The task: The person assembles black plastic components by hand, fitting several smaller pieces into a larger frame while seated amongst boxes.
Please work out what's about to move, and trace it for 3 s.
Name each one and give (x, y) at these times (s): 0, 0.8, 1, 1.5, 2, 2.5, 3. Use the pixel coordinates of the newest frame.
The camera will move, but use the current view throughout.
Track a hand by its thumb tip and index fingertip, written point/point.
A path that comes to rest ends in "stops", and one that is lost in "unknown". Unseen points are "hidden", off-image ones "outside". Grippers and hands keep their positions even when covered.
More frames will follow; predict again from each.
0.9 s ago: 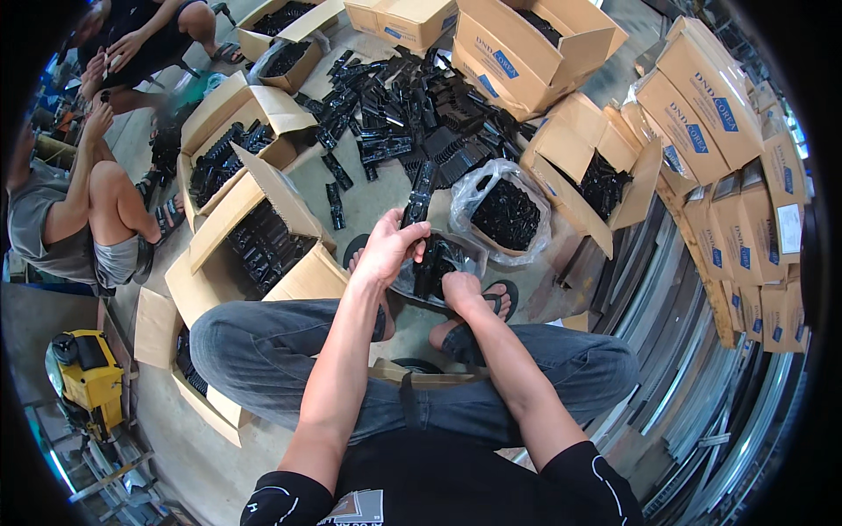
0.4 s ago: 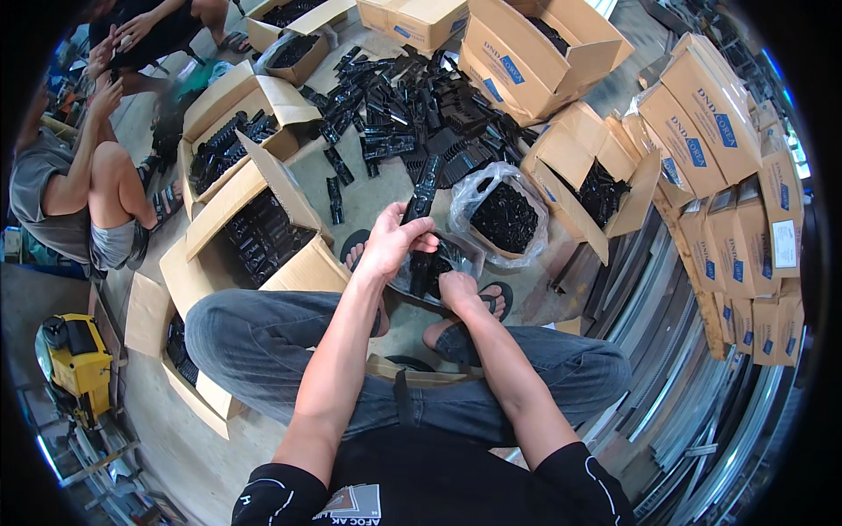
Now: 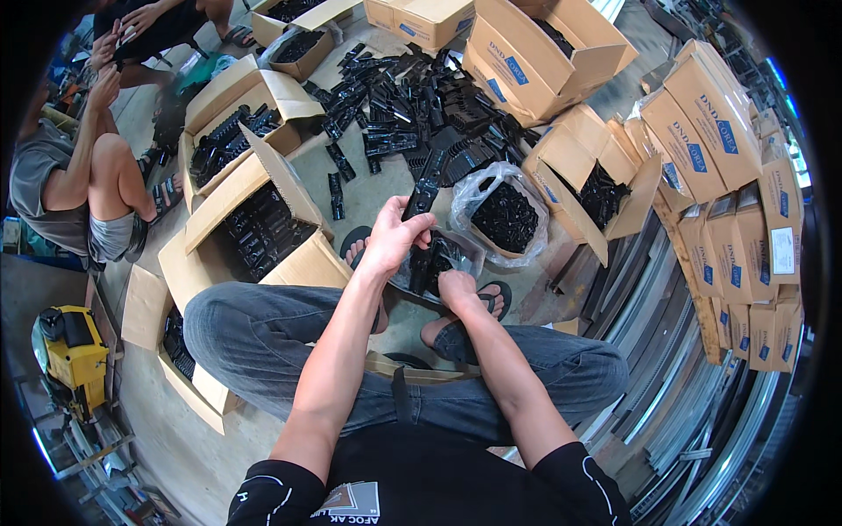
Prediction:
right hand: (447, 286)/(446, 286) (439, 209)/(439, 200) (436, 210)/(438, 199) (436, 213)/(443, 203) stops

